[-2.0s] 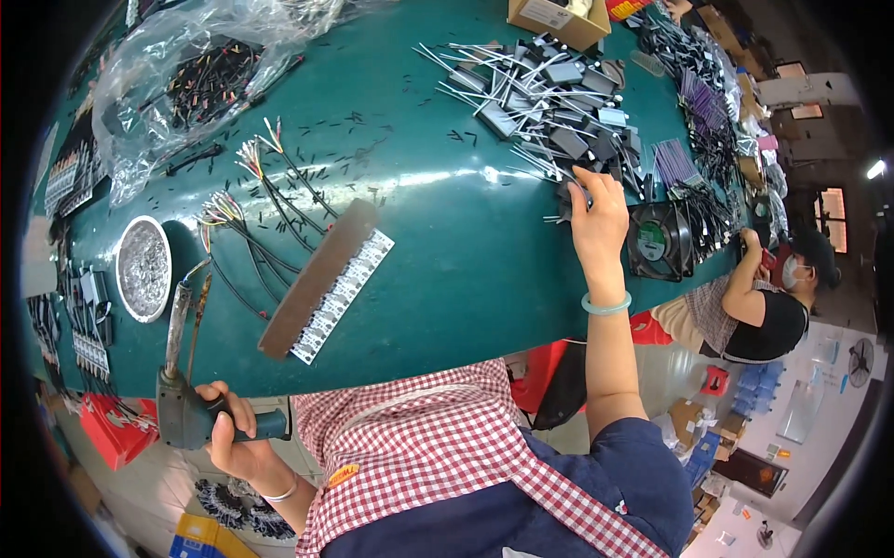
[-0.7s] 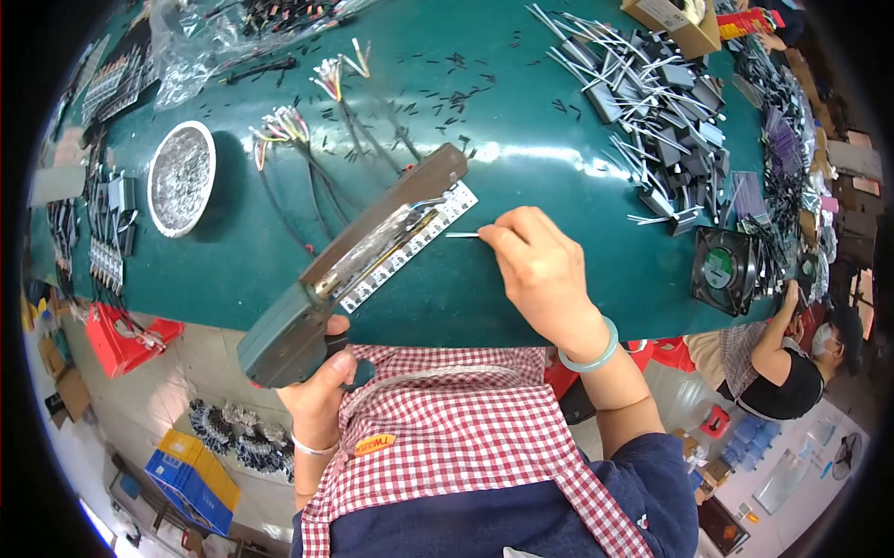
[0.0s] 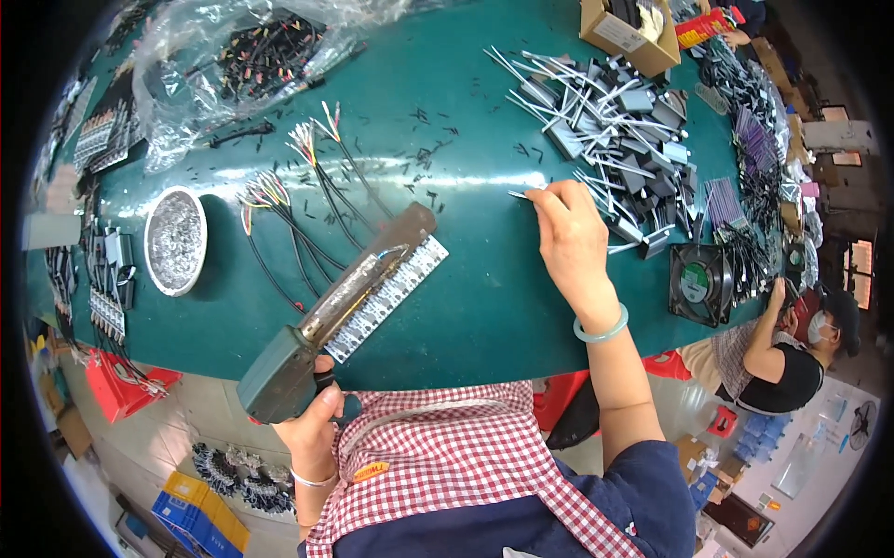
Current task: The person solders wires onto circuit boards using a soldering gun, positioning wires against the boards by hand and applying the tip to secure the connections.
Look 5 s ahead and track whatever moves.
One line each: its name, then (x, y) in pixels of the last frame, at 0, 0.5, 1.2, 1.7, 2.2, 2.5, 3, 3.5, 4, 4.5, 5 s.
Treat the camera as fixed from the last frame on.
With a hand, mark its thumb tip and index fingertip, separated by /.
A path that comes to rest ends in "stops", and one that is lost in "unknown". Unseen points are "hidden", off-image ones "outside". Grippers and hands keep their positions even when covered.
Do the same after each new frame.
green soldering gun: (291, 363) (225, 378) (227, 378) (248, 386) (252, 382) (258, 380) (315, 386) (341, 410) (279, 423) (217, 431) (361, 400)
dark gray module with white wires: (548, 206) hidden hidden hidden (581, 220) (567, 202) (482, 283) (475, 283) (479, 280) (478, 281) (473, 289)
clear plastic bag of cables: (244, 67) (224, 59) (255, 89) (273, 113) stops
bunch of short black connector cables: hidden hidden (360, 119) (467, 193) (490, 198) stops
left hand: (329, 391)/(300, 351) (273, 400)/(241, 367) (272, 394)/(245, 363) (295, 405)/(261, 369) (297, 400)/(272, 366) (305, 403)/(279, 367) (346, 398)/(323, 370) (352, 414)/(339, 401) (176, 477)/(144, 458) (256, 458)/(220, 427) (377, 405)/(367, 388)
right hand: (542, 205)/(536, 197) (295, 69)/(271, 48) (385, 119)/(345, 90) (479, 180)/(460, 139) (611, 194)/(610, 177) (548, 179)/(551, 171) (474, 277)/(466, 267) (468, 281)/(456, 269) (468, 277)/(462, 266) (471, 281)/(461, 269) (467, 287)/(455, 275)

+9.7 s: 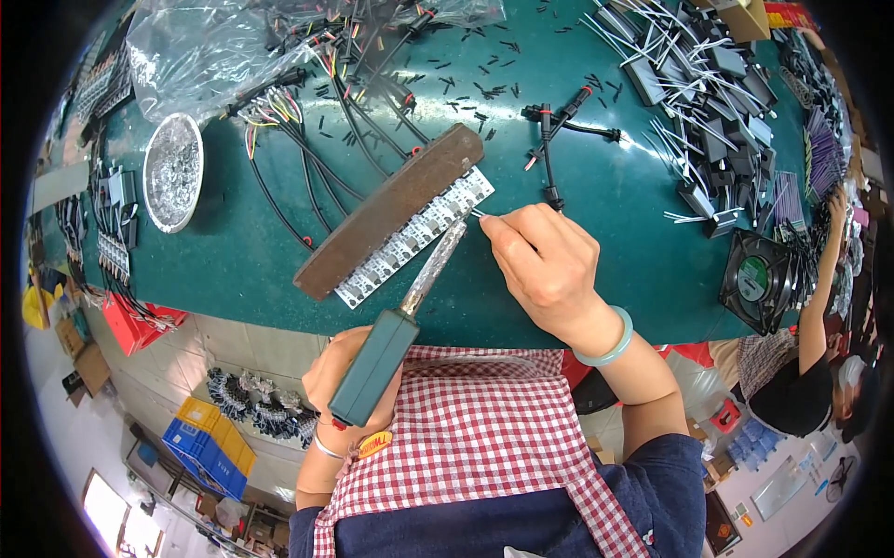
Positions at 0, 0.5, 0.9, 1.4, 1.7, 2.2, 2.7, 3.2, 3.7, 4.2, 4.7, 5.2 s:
green soldering gun: (383, 349) (376, 357) (376, 354) (384, 349) (387, 345) (386, 348) (374, 355) (152, 332) (209, 362) (235, 360) (250, 365) (351, 365)
dark gray module with white wires: (513, 237) (513, 238) (512, 238) (518, 232) (517, 233) (515, 234) (518, 231) (574, 262) stops
dark gray module with white wires: (697, 199) (697, 199) (697, 199) (697, 199) (697, 199) (697, 199) (697, 199) (690, 194) (682, 189) (674, 184) (680, 207) (499, 257)
left hand: (391, 354)/(377, 336) (386, 353)/(375, 344) (390, 356)/(369, 336) (392, 352)/(379, 334) (392, 350)/(379, 337) (395, 350)/(380, 343) (391, 350)/(377, 333) (189, 327)/(172, 317) (249, 349)/(218, 337) (273, 345)/(244, 330) (289, 353)/(259, 334) (369, 365)/(356, 349)
right hand: (502, 235)/(493, 224) (501, 235)/(494, 223) (496, 233)/(491, 224) (505, 225)/(498, 215) (504, 228)/(498, 215) (504, 229)/(497, 217) (505, 225)/(499, 217) (660, 148)/(660, 137) (706, 154)/(711, 145) (659, 160)/(660, 146) (701, 180)/(704, 178) (488, 249)/(482, 233)

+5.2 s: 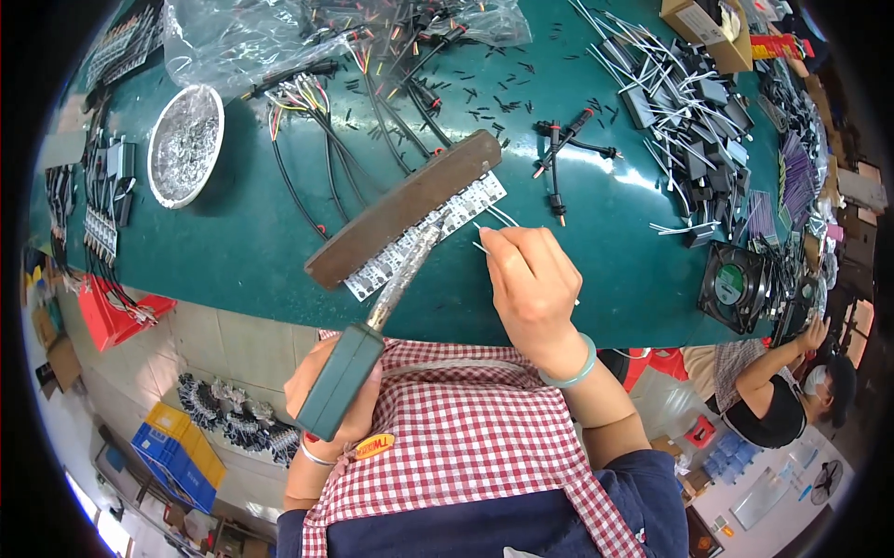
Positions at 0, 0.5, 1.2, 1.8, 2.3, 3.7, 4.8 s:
green soldering gun: (349, 363) (369, 356) (381, 351) (363, 364) (380, 351) (363, 363) (376, 356)
left hand: (367, 364)/(356, 346) (385, 362)/(367, 340) (387, 356)/(370, 339) (382, 364)/(363, 346) (387, 356)/(374, 338) (374, 359)/(358, 342) (381, 359)/(366, 346)

